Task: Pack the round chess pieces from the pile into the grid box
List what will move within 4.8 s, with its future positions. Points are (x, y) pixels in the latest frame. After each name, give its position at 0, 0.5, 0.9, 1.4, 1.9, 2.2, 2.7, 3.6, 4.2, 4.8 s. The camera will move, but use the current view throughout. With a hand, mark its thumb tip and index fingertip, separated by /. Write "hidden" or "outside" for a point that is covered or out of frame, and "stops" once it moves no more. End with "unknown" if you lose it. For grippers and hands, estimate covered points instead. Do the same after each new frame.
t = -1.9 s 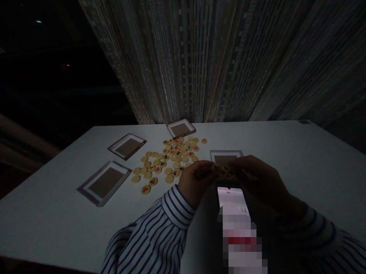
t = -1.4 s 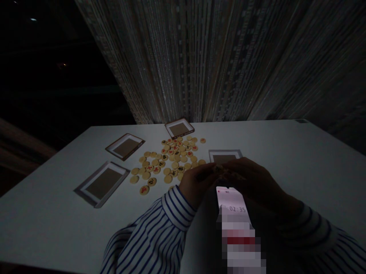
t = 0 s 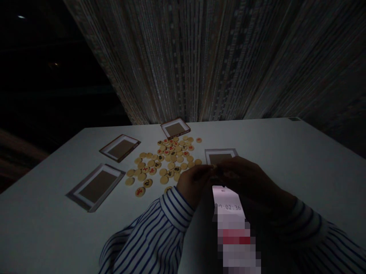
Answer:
round wooden chess piece with black character: (216, 167) (232, 162) (237, 157) (239, 159) (237, 164) (236, 164) stops
left hand: (211, 174)/(213, 169) (212, 181)/(214, 177) (211, 181)/(214, 179) (208, 181)/(212, 180) (208, 181)/(212, 180) (209, 181)/(213, 179) (212, 180)/(212, 179) (214, 179)/(212, 181) stops
right hand: (221, 177)/(217, 169) (233, 168)/(225, 159) (239, 164)/(233, 153) (240, 164)/(235, 157) (238, 166)/(234, 162) (237, 166)/(232, 162) (237, 166)/(232, 163) (238, 166)/(231, 163) stops

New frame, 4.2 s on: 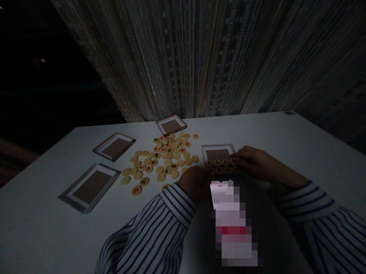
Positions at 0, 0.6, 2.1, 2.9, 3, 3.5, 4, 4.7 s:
left hand: (211, 175)/(209, 177) (211, 174)/(209, 177) (212, 175)/(210, 175) (208, 173)/(208, 174) (204, 170)/(206, 170) (169, 148)/(168, 150) (157, 159)/(162, 155) (168, 175)/(170, 166)
right hand: (236, 161)/(228, 159) (237, 162)/(229, 161) (239, 167)/(237, 169) (239, 159)/(239, 162) (239, 158)/(239, 162) (235, 155)/(233, 157) (196, 148)/(197, 150) (190, 163)/(192, 167)

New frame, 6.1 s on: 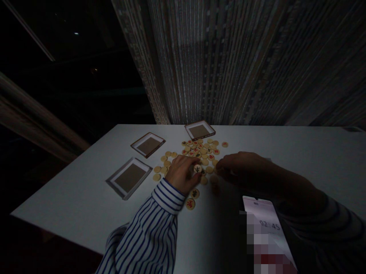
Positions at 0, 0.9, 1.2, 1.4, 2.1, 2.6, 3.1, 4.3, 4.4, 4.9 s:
round wooden chess piece with black character: (198, 169) (204, 170) (207, 172) (208, 170) (222, 171) (244, 171) (257, 169) (262, 176) stops
left hand: (196, 173)/(199, 163) (203, 174)/(206, 163) (206, 175)/(209, 165) (207, 175)/(209, 164) (220, 176)/(223, 165) (240, 177)/(246, 166) (254, 174)/(259, 163) (255, 182)/(256, 172) (255, 182)/(257, 172) (255, 185)/(258, 173)
right hand: (224, 173)/(224, 176) (230, 173)/(227, 176) (248, 180)/(249, 184) (259, 176)/(252, 177) (281, 170)/(268, 167) (287, 170)/(272, 165) (288, 169)/(274, 164) (267, 186)/(252, 168) (267, 187)/(252, 168) (270, 189)/(255, 172)

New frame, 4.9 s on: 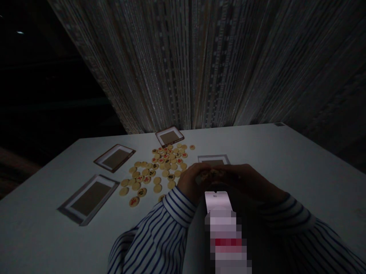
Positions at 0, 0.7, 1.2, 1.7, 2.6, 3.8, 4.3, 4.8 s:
round wooden chess piece with black character: (214, 172) (216, 168) (214, 168) (213, 168) (213, 169) (213, 169) (212, 170) (223, 163)
left hand: (211, 179)/(212, 169) (213, 174)/(211, 168) (210, 172)/(211, 167) (210, 171)/(213, 167) (210, 172)/(212, 167) (211, 172)/(211, 169) (210, 171)/(211, 169) (205, 170)/(208, 168)
right hand: (219, 181)/(208, 168) (220, 177)/(213, 167) (222, 176)/(212, 166) (219, 178)/(208, 167) (219, 178)/(212, 170) (218, 179)/(210, 171) (217, 179)/(210, 171) (226, 168)/(221, 160)

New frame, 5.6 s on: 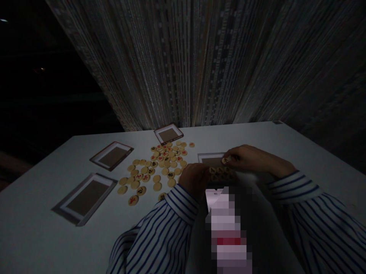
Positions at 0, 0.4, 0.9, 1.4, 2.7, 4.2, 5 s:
left hand: (207, 171)/(210, 170) (207, 172)/(210, 171) (208, 172)/(211, 172) (208, 171)/(210, 173) (208, 172)/(210, 173) (177, 166)/(176, 167) (152, 174)/(153, 173)
right hand: (227, 162)/(224, 163) (226, 162)/(223, 163) (226, 162)/(222, 162) (226, 162)/(222, 164) (229, 162)/(222, 164) (237, 164)/(233, 166) (234, 169)/(227, 164)

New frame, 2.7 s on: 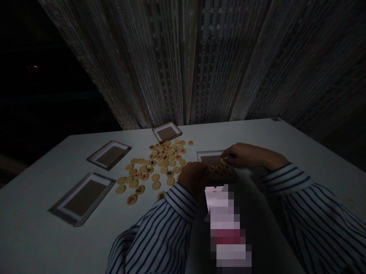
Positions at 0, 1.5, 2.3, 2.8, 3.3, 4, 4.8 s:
left hand: (206, 170)/(209, 171) (175, 165)/(175, 166) (150, 173)/(152, 172) (142, 170)/(143, 166) (133, 168)/(133, 164) (116, 167)/(118, 163) (122, 147)/(124, 147)
right hand: (227, 159)/(221, 162) (235, 161)/(232, 163) (233, 167)/(226, 162) (236, 164)/(230, 159) (224, 145)/(217, 140) (175, 148)/(174, 149) (172, 145)/(173, 147)

